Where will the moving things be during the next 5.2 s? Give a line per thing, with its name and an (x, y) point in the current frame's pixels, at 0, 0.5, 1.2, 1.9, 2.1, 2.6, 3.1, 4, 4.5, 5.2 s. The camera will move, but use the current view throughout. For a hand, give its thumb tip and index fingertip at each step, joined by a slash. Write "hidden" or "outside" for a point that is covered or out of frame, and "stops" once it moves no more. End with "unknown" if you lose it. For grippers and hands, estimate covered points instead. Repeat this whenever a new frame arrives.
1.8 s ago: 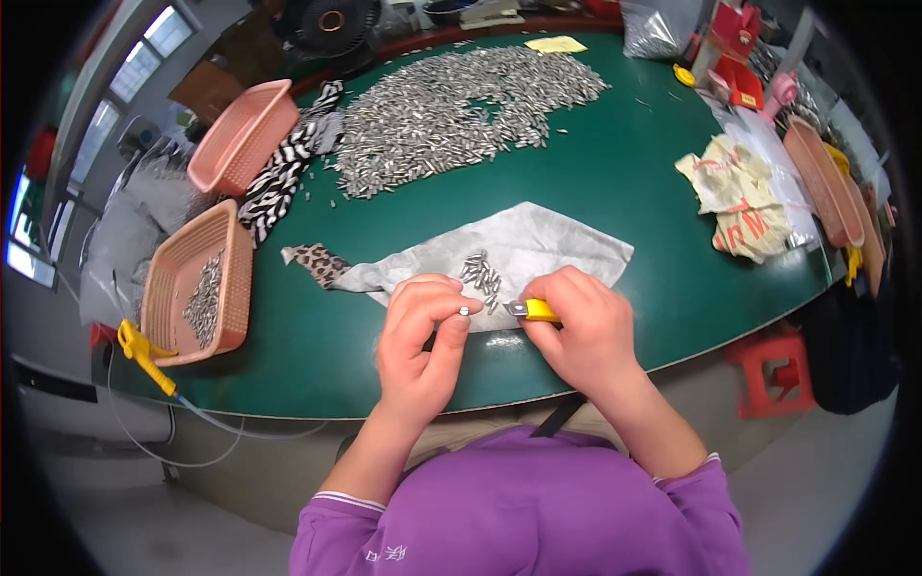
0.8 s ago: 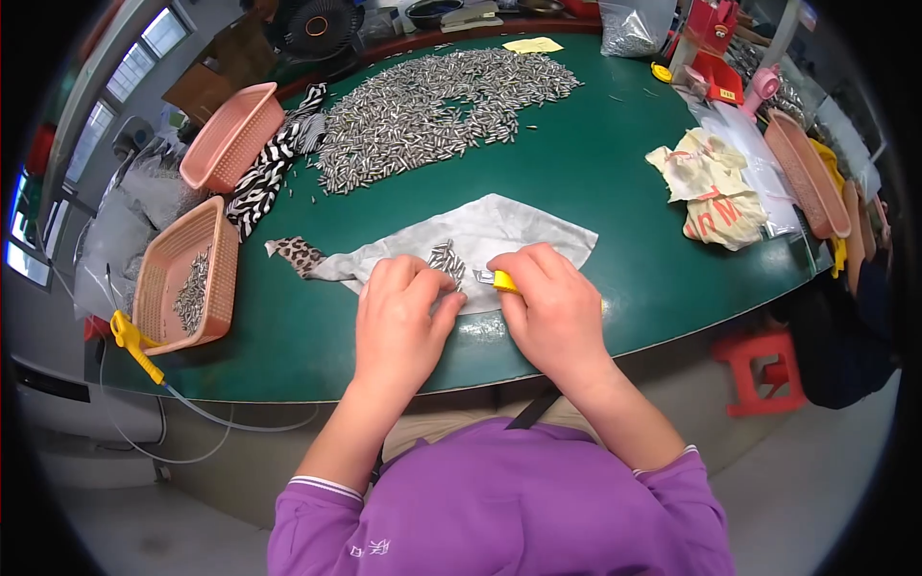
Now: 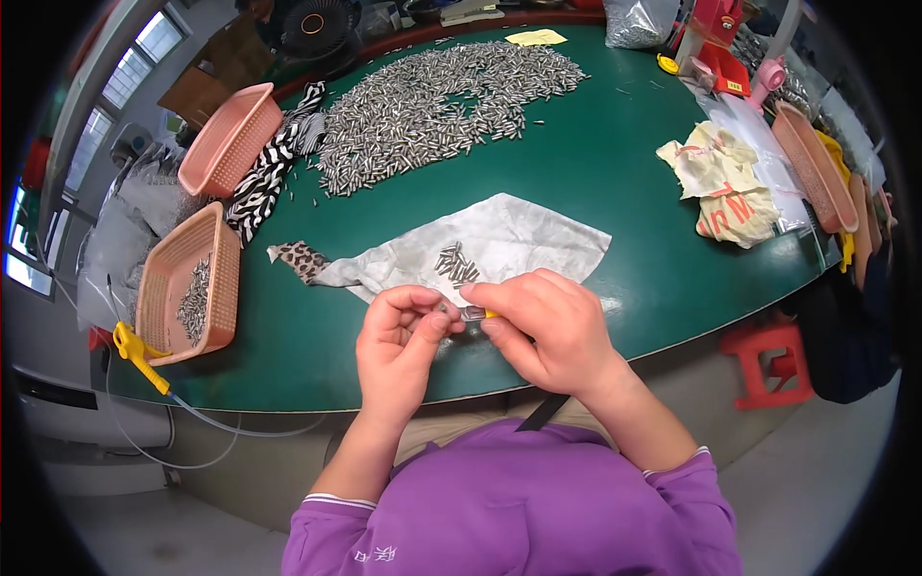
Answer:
yellow utility knife: (490, 312) (472, 326) (474, 325) (492, 312) (496, 308) (508, 298) (472, 327) (506, 311) (506, 307) (507, 302)
small metal pin: (444, 307) (451, 317) (453, 320) (455, 320) (455, 321) (471, 329) (450, 320) (455, 322) (452, 322) (461, 324)
left hand: (440, 314)/(433, 295) (447, 322)/(447, 309) (445, 323)/(447, 317) (448, 322)/(450, 316) (448, 323)/(446, 317) (461, 327)/(459, 324) (452, 326)/(443, 313) (457, 329)/(447, 319) (457, 328)/(447, 317) (464, 333)/(456, 325)
right hand: (491, 319)/(474, 293) (486, 328)/(467, 306) (491, 324)/(470, 304) (494, 319)/(470, 298) (488, 326)/(467, 305) (492, 318)/(465, 297) (490, 325)/(468, 304) (490, 330)/(465, 310) (489, 329)/(469, 309) (490, 320)/(469, 299)

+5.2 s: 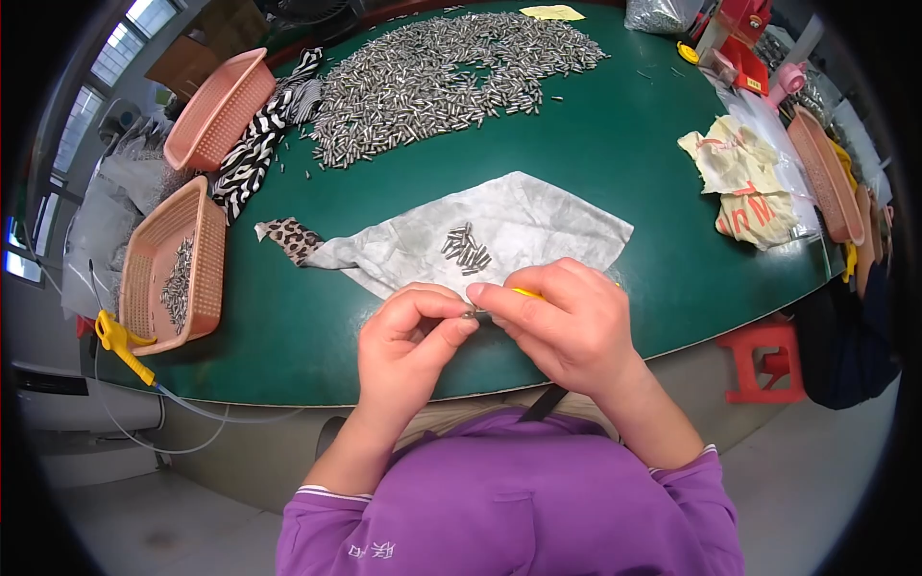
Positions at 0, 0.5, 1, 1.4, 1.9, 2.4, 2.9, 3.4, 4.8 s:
yellow utility knife: (524, 294) (525, 289) (526, 283) (527, 279) (522, 294) (518, 310) (523, 286) (527, 283) (527, 343)
left hand: (473, 325)/(465, 316) (469, 322)/(458, 311) (473, 320)/(463, 309) (476, 330)/(469, 318) (467, 324)/(450, 310) (467, 324)/(453, 309) (315, 266)/(318, 250) (340, 287)/(332, 274) (478, 329)/(479, 313)
right hand: (503, 312)/(483, 290) (504, 324)/(485, 304) (505, 323)/(484, 300) (513, 303)/(490, 280) (501, 329)/(481, 304) (506, 332)/(474, 308) (514, 296)/(505, 266) (525, 288)/(524, 277) (514, 327)/(496, 310)

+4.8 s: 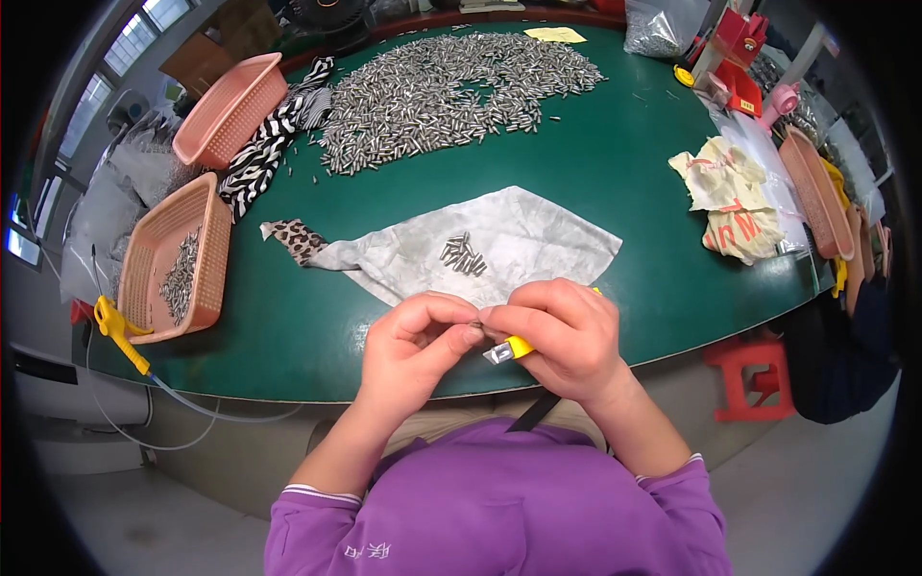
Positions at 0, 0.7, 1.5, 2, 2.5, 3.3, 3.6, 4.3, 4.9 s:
yellow utility knife: (519, 346) hidden hidden (517, 303) (517, 305) (517, 307) (481, 324) (500, 318) (516, 313)
small metal pin: (477, 325) (460, 321) stops
left hand: (473, 332)/(474, 317) (462, 327)/(452, 319) (462, 323)/(451, 315) (467, 327)/(457, 321) unknown
right hand: (507, 330)/(490, 312) (495, 333)/(478, 312) (494, 330)/(476, 308) (496, 321)/(478, 298) unknown

